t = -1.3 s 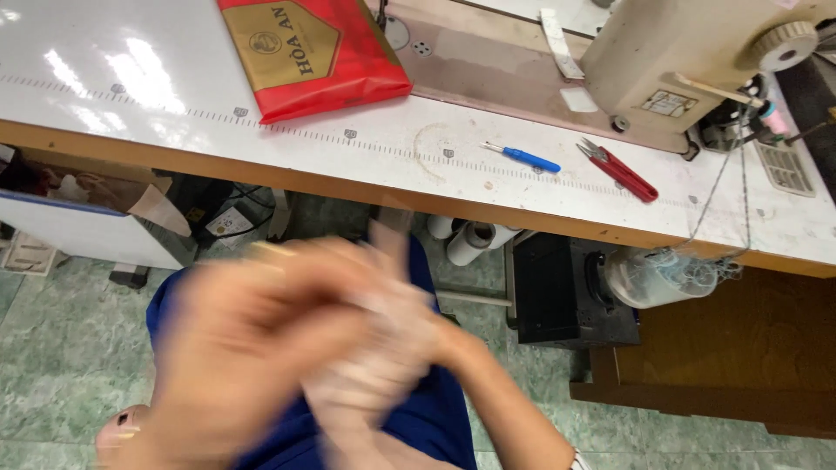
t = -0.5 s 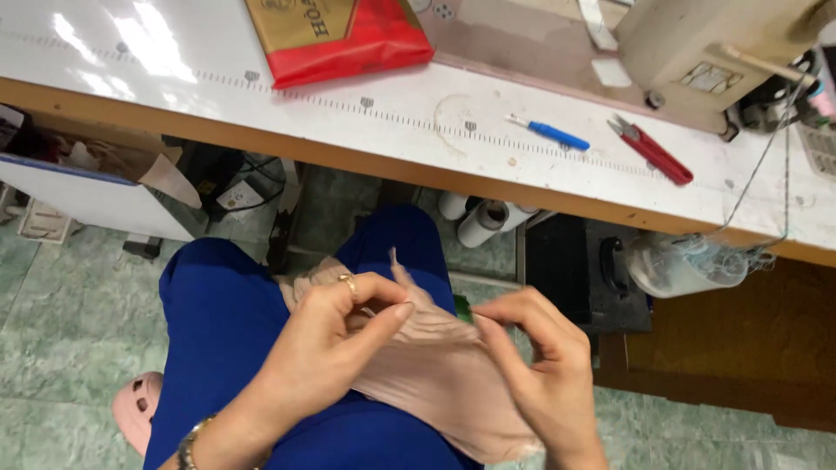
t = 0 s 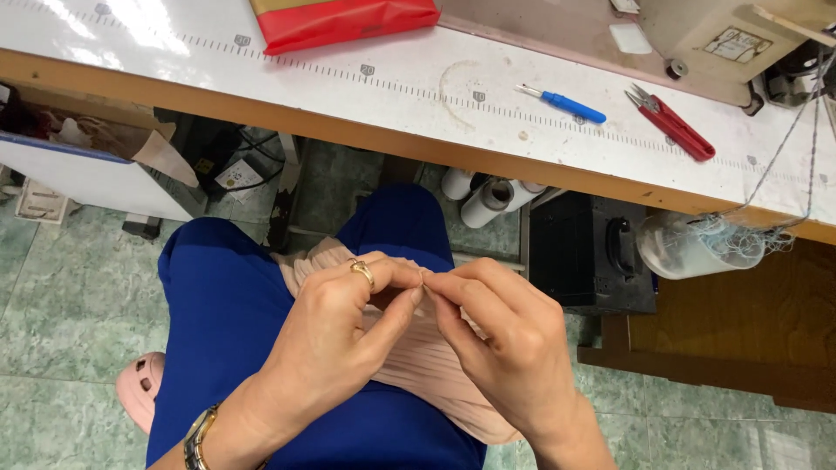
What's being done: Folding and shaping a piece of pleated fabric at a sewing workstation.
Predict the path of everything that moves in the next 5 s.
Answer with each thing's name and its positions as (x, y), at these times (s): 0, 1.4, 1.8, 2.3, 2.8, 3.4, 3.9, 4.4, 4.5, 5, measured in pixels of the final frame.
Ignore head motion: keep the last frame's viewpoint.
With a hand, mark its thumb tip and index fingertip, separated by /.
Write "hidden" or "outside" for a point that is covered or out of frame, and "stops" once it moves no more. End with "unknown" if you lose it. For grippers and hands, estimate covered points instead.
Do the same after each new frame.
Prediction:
left hand: (415, 293)/(425, 288) (424, 293)/(438, 296) (405, 277)/(413, 283) (405, 275)/(414, 284) (435, 303)/(430, 227) (420, 270)/(406, 309) (419, 271)/(405, 311) (407, 260)/(407, 290) (407, 261)/(404, 293) (434, 295)/(429, 260)
right hand: (436, 288)/(430, 283) (453, 289)/(456, 300) (459, 281)/(459, 292) (428, 287)/(424, 270) (442, 292)/(446, 302) (444, 285)/(442, 287) (438, 285)/(433, 292) (482, 277)/(476, 284) (457, 287)/(453, 282) (448, 286)/(452, 299)

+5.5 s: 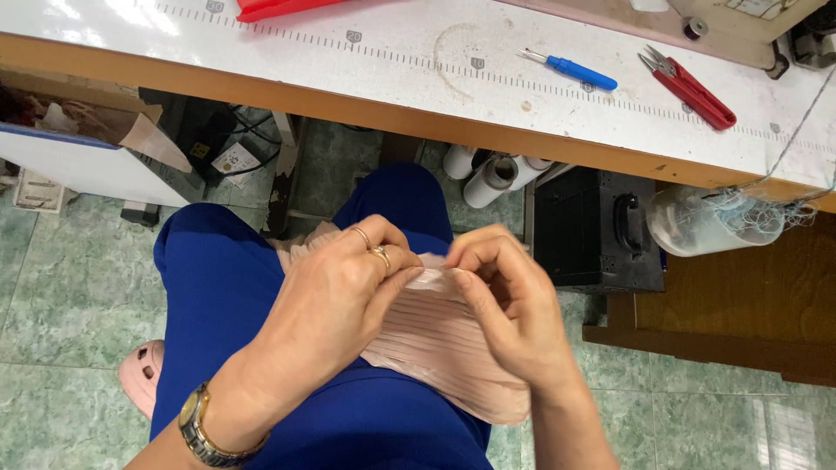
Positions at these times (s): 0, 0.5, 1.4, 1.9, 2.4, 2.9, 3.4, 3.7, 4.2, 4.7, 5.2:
pale pink pleated fabric: (425, 333) (431, 325) (431, 333) (418, 327) (417, 323) (417, 322) (419, 318) (423, 321) (418, 310) (406, 311) (407, 310)
left hand: (414, 268)/(412, 269) (411, 261)/(413, 255) (422, 275)/(420, 290) (411, 269)/(414, 271) (396, 258)/(390, 281) (385, 267)/(384, 291) (367, 274)/(382, 289) (423, 281)/(431, 265) (393, 260)/(391, 252) (397, 259)/(397, 265) (370, 215)/(369, 204)
right hand: (459, 272)/(461, 283) (478, 263)/(483, 277) (465, 275)/(469, 288) (429, 281)/(424, 275) (447, 271)/(439, 268) (446, 265)/(442, 273) (462, 267)/(458, 269) (461, 274)/(465, 283) (485, 254)/(491, 268) (430, 262)/(418, 254) (457, 270)/(456, 289)

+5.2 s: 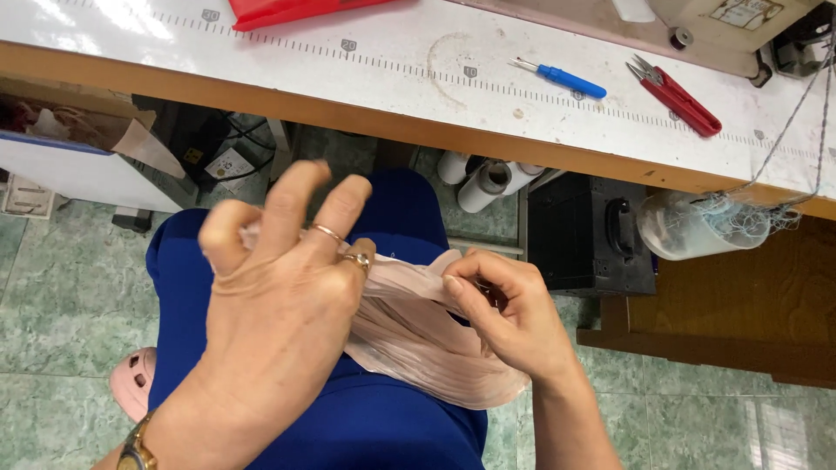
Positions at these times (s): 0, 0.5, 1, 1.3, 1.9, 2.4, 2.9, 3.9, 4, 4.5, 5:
left hand: (361, 226)/(360, 215) (394, 266)/(397, 298) (398, 266)/(386, 302) (386, 260)/(388, 288) (409, 284)/(411, 293) (405, 275)/(394, 280) (412, 291)/(406, 288) (374, 289)/(384, 305) (380, 289)/(385, 308) (421, 289)/(412, 295) (398, 281)/(392, 281)
right hand: (448, 279)/(448, 298) (452, 275)/(452, 288) (416, 277)/(411, 279) (481, 268)/(475, 269) (461, 285)/(462, 293) (465, 272)/(469, 273) (457, 284)/(455, 289) (495, 260)/(489, 272) (474, 271)/(472, 280) (465, 278)/(465, 286) (452, 273)/(455, 270)

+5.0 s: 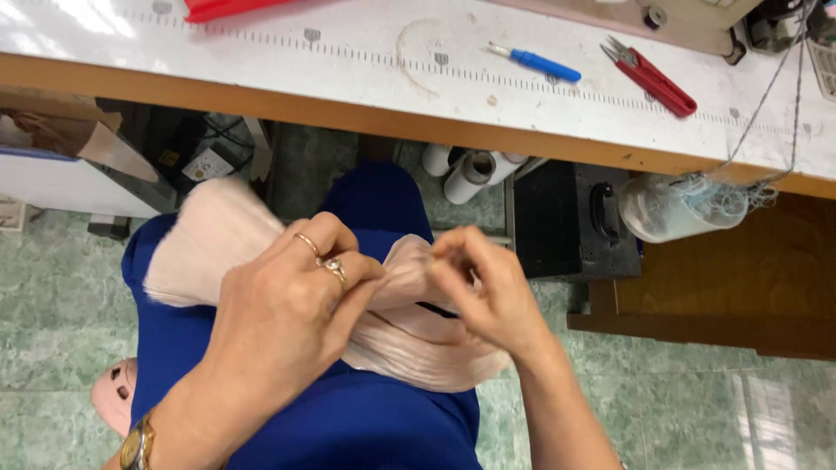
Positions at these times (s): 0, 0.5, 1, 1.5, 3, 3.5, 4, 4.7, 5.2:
pale pink pleated fabric: (381, 307) (382, 310) (384, 318) (382, 316) (388, 318) (390, 318) (394, 315) (399, 309) (411, 310)
left hand: (376, 277)/(370, 277) (386, 284)/(393, 288) (399, 276)/(402, 314) (406, 294)/(406, 296) (402, 276)/(359, 319) (409, 292)/(397, 280) (406, 282)/(407, 295) (391, 281)/(371, 312) (396, 291)/(397, 303)
right hand: (434, 266)/(437, 263) (440, 274)/(439, 282) (419, 288)/(416, 279) (504, 252)/(499, 260) (432, 275)/(419, 265) (445, 278)/(443, 280) (448, 293)/(440, 292) (497, 256)/(493, 268) (469, 282)/(463, 282)

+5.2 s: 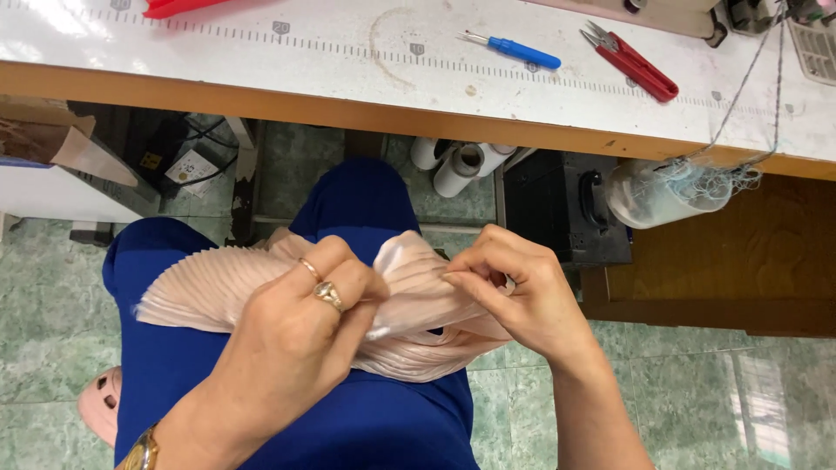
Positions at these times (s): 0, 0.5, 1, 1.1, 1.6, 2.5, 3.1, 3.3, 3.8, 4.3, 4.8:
pale pink pleated fabric: (389, 307) (387, 313) (386, 304) (383, 304) (378, 308) (373, 324) (374, 325) (375, 324) (379, 329) (383, 326) (385, 322)
left hand: (371, 288)/(372, 301) (374, 296)/(393, 280) (368, 279)/(375, 269) (363, 274)/(371, 260) (374, 282)/(383, 283) (387, 275)/(344, 328) (384, 273)/(352, 321) (381, 272)/(343, 324) (400, 300)/(405, 298) (379, 284)/(382, 297) (365, 268)/(362, 295)
right hand: (449, 275)/(442, 275) (462, 257)/(466, 265) (437, 267)/(432, 273) (429, 291)/(428, 288) (444, 278)/(439, 281) (414, 284)/(407, 286) (402, 289)/(400, 291) (416, 286)/(414, 291) (449, 283)/(448, 282) (433, 287)/(433, 294) (446, 283)/(444, 279)

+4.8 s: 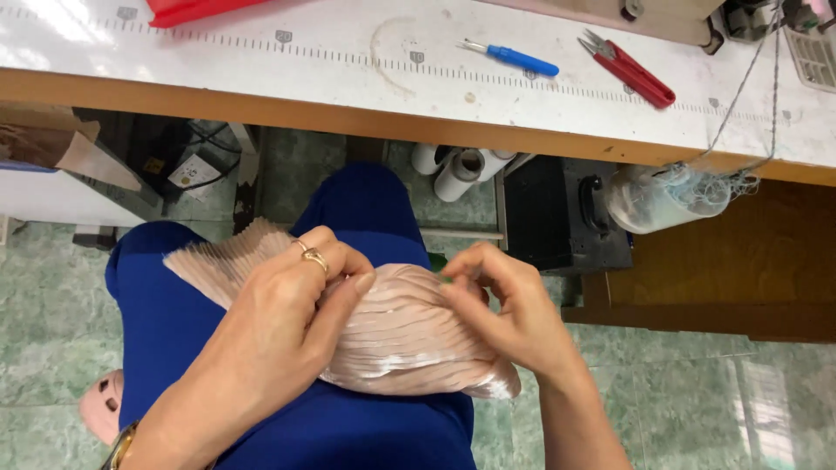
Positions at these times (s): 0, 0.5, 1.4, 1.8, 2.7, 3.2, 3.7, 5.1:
left hand: (365, 270)/(363, 296) (345, 287)/(359, 299) (344, 297)/(337, 321) (375, 305)/(390, 290) (383, 280)/(377, 276) (384, 289)/(387, 300) (400, 281)/(378, 330) (378, 271)/(371, 282)
right hand: (446, 285)/(444, 282) (437, 289)/(435, 288) (479, 257)/(478, 272) (441, 291)/(447, 299) (420, 298)/(421, 283) (451, 298)/(446, 300) (420, 294)/(412, 288) (458, 266)/(464, 274)

